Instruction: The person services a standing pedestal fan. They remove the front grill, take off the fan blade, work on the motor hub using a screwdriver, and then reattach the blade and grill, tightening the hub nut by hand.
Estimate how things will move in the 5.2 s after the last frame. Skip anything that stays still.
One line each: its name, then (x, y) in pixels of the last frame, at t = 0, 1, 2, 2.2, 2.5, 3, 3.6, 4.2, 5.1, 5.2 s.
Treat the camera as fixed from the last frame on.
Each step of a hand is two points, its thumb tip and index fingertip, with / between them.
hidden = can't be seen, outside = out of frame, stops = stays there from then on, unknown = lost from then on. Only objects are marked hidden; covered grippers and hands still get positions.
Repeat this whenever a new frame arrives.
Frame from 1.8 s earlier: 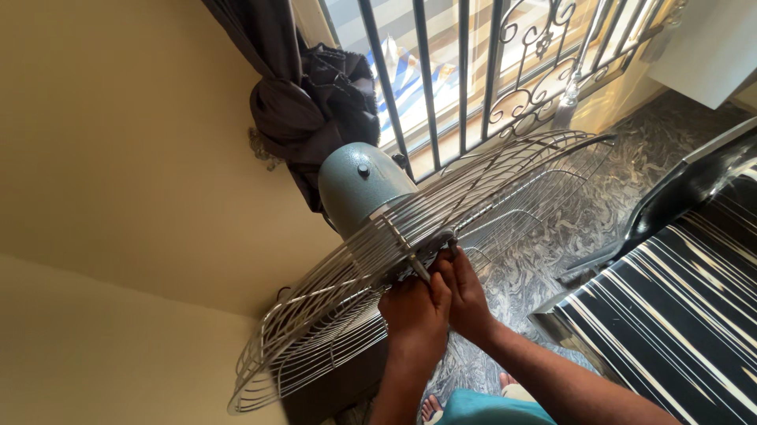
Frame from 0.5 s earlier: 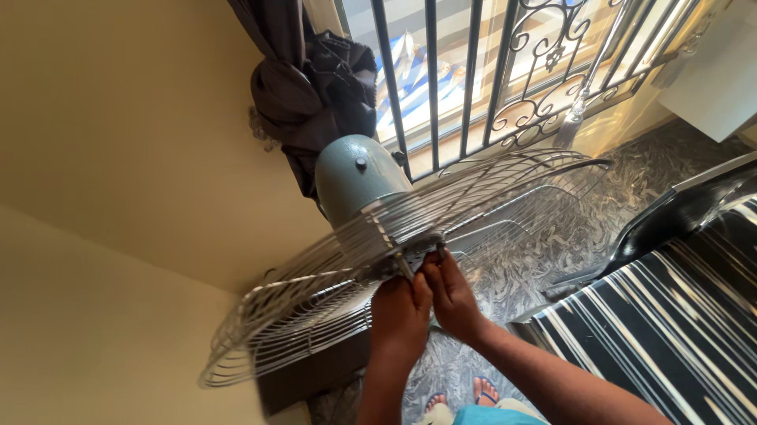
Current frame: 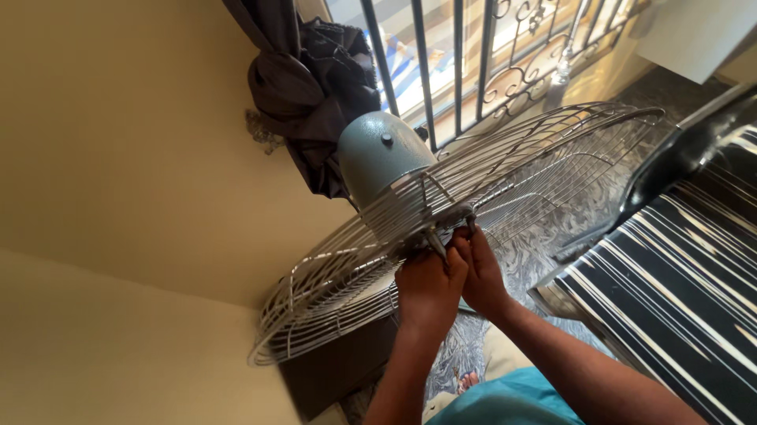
pedestal fan with wire rear grill: (423, 218) (429, 231) (439, 243) (438, 243) (436, 241) (433, 240) (469, 239) (486, 233) (471, 234) (468, 236)
dark metal wrench: (471, 224) (476, 249) (486, 266) (484, 262) (484, 261) (481, 257) (522, 268) (571, 273) (541, 278) (536, 277)
left hand: (456, 252)/(448, 268) (451, 273)/(439, 287) (457, 289)/(448, 295) (459, 286)/(447, 297) (459, 285)/(449, 292) (458, 283)/(448, 288) (480, 284)/(470, 294) (503, 276)/(505, 299) (499, 267)/(508, 289) (500, 266)/(508, 288)
right hand: (456, 244)/(452, 240) (458, 263)/(454, 259) (466, 278)/(460, 275) (466, 276)/(460, 270) (465, 274)/(460, 269) (466, 271)/(466, 274) (511, 277)/(502, 276) (564, 282)/(552, 281) (548, 255)/(530, 264) (548, 253)/(532, 258)

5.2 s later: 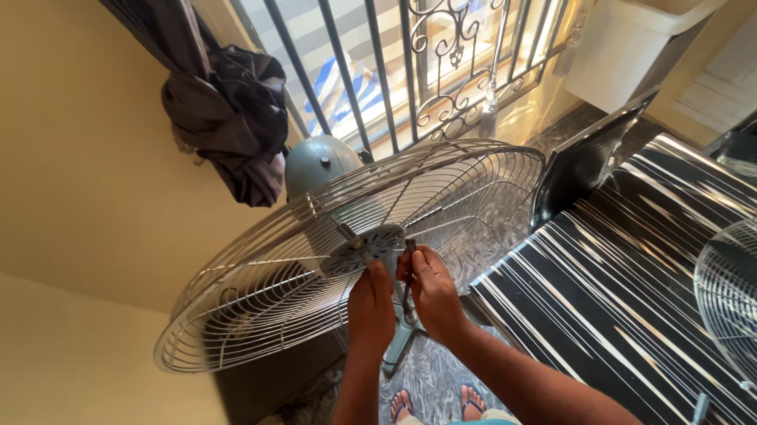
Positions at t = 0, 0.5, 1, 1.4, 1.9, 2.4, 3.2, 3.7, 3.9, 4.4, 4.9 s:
pedestal fan with wire rear grill: (354, 238) (361, 237) (361, 238) (359, 244) (359, 243) (361, 241) (349, 194) (315, 197) (320, 203) (352, 243) (371, 245)
dark metal wrench: (408, 275) (403, 247) (406, 245) (410, 246) (409, 247) (373, 295) (385, 222) (341, 267) (342, 270) (345, 294) (368, 268)
left hand: (377, 265)/(389, 286) (386, 265)/(377, 276) (388, 269)/(381, 278) (386, 272)/(377, 285) (386, 273)/(377, 286) (345, 298)/(315, 284) (361, 140)/(314, 153) (307, 127)/(274, 135) (314, 129)/(276, 132) (347, 160)/(307, 162) (370, 168)/(333, 170)
right hand: (419, 254)/(405, 258) (406, 251)/(394, 256) (410, 248)/(395, 260) (401, 244)/(404, 250) (413, 252)/(404, 265) (409, 249)/(392, 259) (380, 226)/(367, 235) (358, 210)/(349, 231) (358, 207)/(350, 230) (375, 218)/(358, 238) (382, 222)/(367, 233)

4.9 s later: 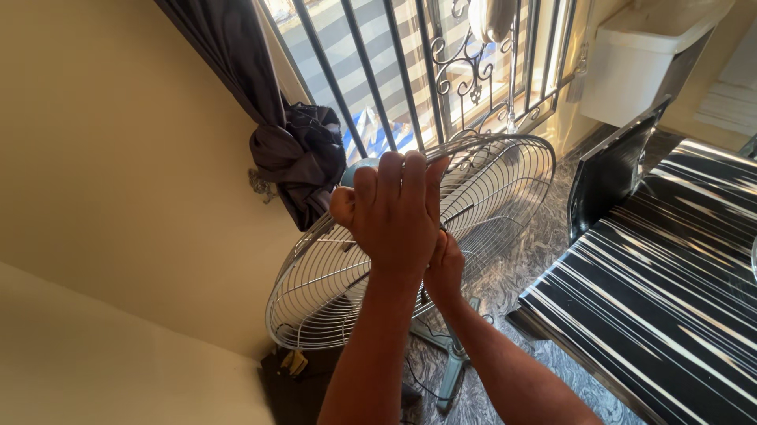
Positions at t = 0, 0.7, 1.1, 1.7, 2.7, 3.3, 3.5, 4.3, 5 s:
pedestal fan with wire rear grill: (445, 220) (453, 210) (463, 201) (412, 233) (414, 235) stops
dark metal wrench: (429, 265) (452, 233) (521, 221) (455, 246) (451, 251) (484, 289) (464, 288) (475, 256) (468, 270)
left hand: (444, 157)/(416, 163) (456, 151)/(424, 161) (456, 157)/(430, 153) (433, 271)/(420, 266) (437, 268)/(431, 280) (441, 270)/(433, 288) (441, 270)/(434, 286) (439, 270)/(431, 288) (446, 282)/(441, 292)
right hand: (439, 222)/(425, 236) (438, 226)/(445, 236) (456, 231)/(469, 240) (460, 254)/(450, 253) (459, 249)/(449, 249) (476, 245)/(481, 256) (463, 239)/(453, 254) (460, 253)/(461, 254) (454, 268)/(464, 256)

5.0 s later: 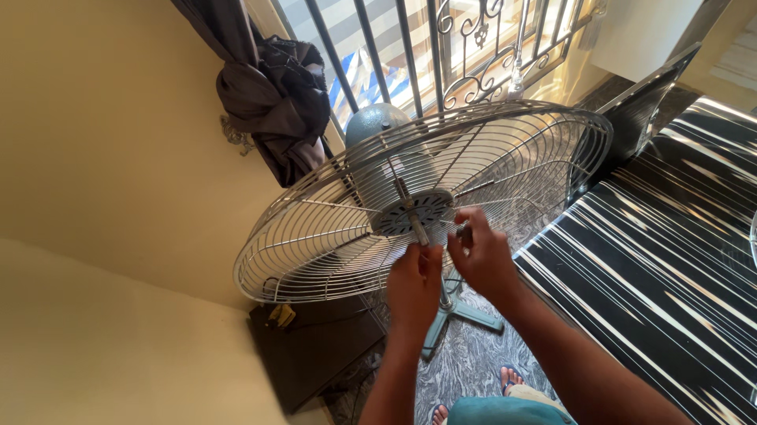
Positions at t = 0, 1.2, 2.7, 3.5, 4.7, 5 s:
dark metal wrench: (464, 235) (413, 282) (422, 236) (425, 239) (426, 238) (437, 236)
left hand: (439, 248)/(433, 258) (368, 258)/(360, 257) (274, 308)/(280, 266) (280, 316)/(290, 271) (284, 318)/(283, 277) (280, 315)/(280, 275)
right hand: (448, 233)/(460, 220) (424, 259)/(416, 258) (418, 241)/(416, 240) (422, 243)/(417, 244) (420, 233)/(412, 240) (429, 226)/(432, 226)

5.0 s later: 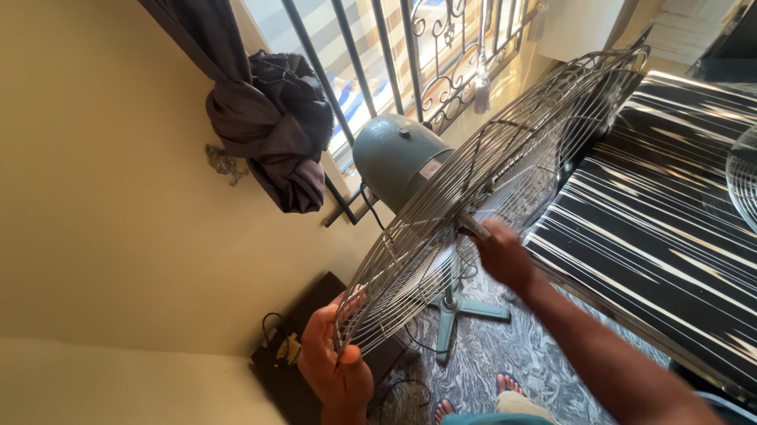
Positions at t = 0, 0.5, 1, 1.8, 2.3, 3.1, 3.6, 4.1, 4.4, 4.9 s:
dark metal wrench: (471, 234) (488, 237) (458, 237) (462, 238) (460, 241) (452, 264) (448, 268) (481, 229) (489, 224) (457, 258)
left hand: (351, 351)/(331, 306) (351, 349)/(333, 305) (351, 346)/(333, 301) stops
right hand: (461, 225)/(463, 224) (479, 239)/(477, 245) (457, 229)/(459, 228) (457, 234)/(455, 232) (456, 235)/(455, 229) (468, 232)/(454, 244) (469, 227)/(456, 240) (471, 221)/(472, 219) (485, 232)/(479, 234) (460, 228)/(449, 238)

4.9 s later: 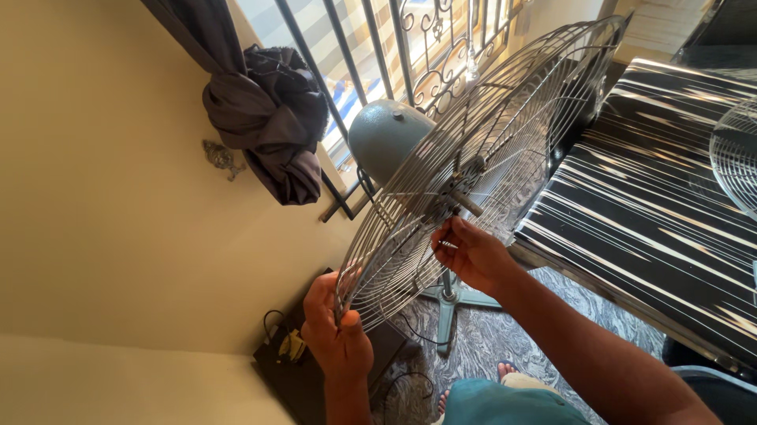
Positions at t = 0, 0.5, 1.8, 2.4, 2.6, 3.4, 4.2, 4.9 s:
dark metal wrench: (450, 240) (468, 214) (461, 222) (453, 219) (459, 217) (424, 269) (408, 259) (428, 230)
right hand: (452, 211)/(441, 221) (463, 217)/(465, 214) (456, 219)/(447, 233) (448, 208)/(435, 221) (452, 216)/(452, 218) (432, 237)/(425, 254) (431, 227)/(417, 243) (427, 233)/(419, 248)

